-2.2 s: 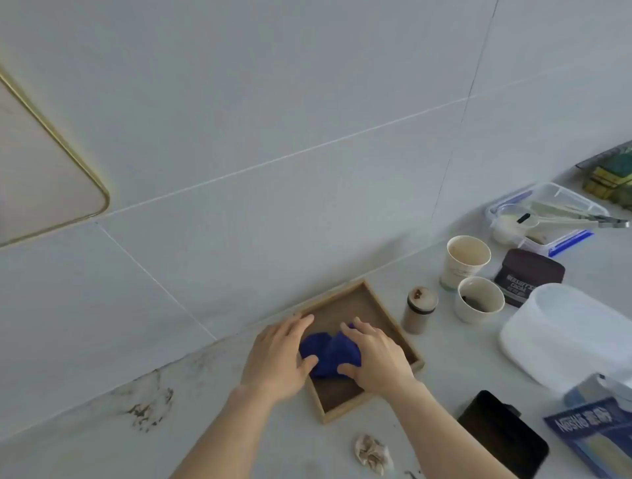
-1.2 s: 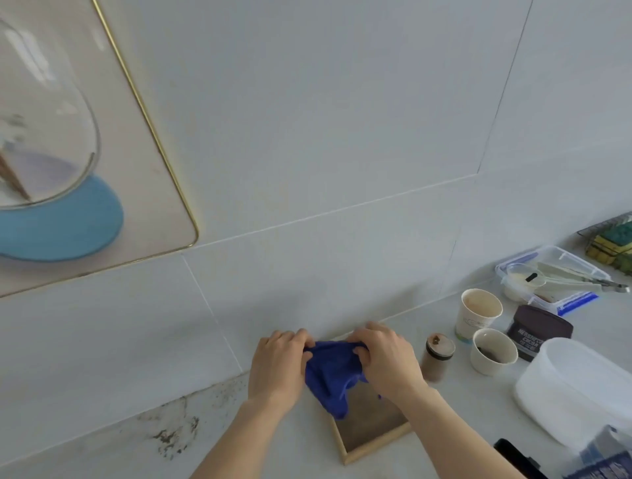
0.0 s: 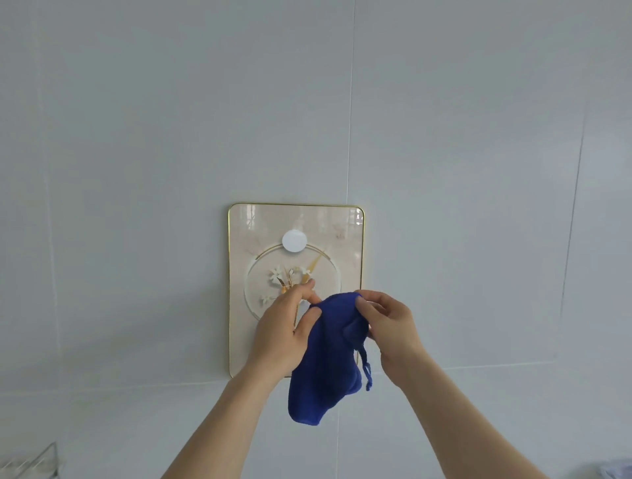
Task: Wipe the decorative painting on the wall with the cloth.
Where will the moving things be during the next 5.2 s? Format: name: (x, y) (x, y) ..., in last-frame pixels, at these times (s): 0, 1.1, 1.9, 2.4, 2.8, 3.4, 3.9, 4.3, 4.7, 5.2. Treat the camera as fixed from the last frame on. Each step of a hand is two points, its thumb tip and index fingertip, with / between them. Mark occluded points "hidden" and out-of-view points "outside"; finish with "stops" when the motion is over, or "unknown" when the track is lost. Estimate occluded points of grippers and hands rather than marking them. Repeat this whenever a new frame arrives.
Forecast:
blue cloth: (328, 356) (360, 264) (354, 382) (359, 273) (338, 263) (333, 256) (353, 295) (370, 346) (340, 307) (261, 265)
left hand: (314, 307)/(319, 300) (327, 276)/(313, 247) (328, 278)/(312, 249) (326, 277)/(312, 248) (326, 277)/(313, 248) (328, 277)/(311, 248) (329, 277)/(312, 248) (330, 273)/(315, 246) (284, 278)/(272, 249) (235, 254)/(228, 229)
right hand: (359, 305)/(352, 302) (363, 256)/(358, 233) (376, 398)/(354, 384) (362, 237)/(362, 230) (344, 228)/(343, 210) (340, 258)/(331, 243) (371, 296)/(351, 285) (369, 312)/(359, 300) (341, 276)/(343, 265) (268, 237)/(264, 219)

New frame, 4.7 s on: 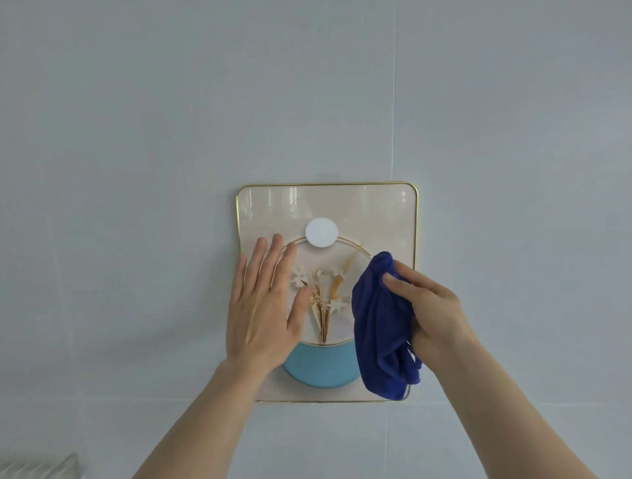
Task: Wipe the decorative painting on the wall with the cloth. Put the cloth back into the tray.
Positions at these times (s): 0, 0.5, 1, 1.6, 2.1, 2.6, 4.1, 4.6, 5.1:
blue cloth: (382, 326) (279, 265) (268, 271) (264, 278) (274, 290) (290, 316) (337, 465) outside outside
left hand: (303, 284)/(289, 244) (243, 252)/(236, 220) (250, 257)/(239, 223) (243, 257)/(238, 224) (245, 256)/(238, 224) (246, 257)/(237, 223) (283, 376)/(287, 342) (378, 446)/(374, 429) outside
right hand: (384, 282)/(386, 266) (285, 229)/(279, 205) (272, 241)/(265, 216) (264, 247)/(260, 226) (273, 260)/(260, 244) (287, 286)/(270, 275) (344, 411)/(344, 396) (408, 447)/(404, 428) outside

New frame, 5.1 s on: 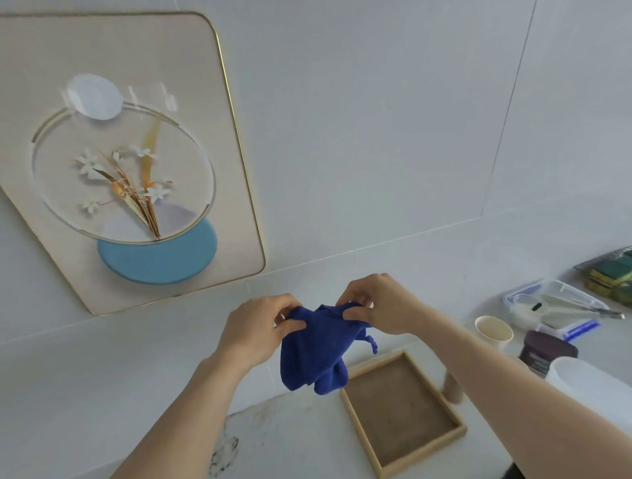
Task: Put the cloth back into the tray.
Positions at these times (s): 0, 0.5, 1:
blue cloth: (319, 346) (384, 376) (398, 407)
left hand: (300, 318)/(300, 315) (365, 359)/(364, 353) (387, 436)/(373, 398)
right hand: (350, 313)/(341, 311) (402, 341)/(393, 340) (415, 455)/(406, 417)

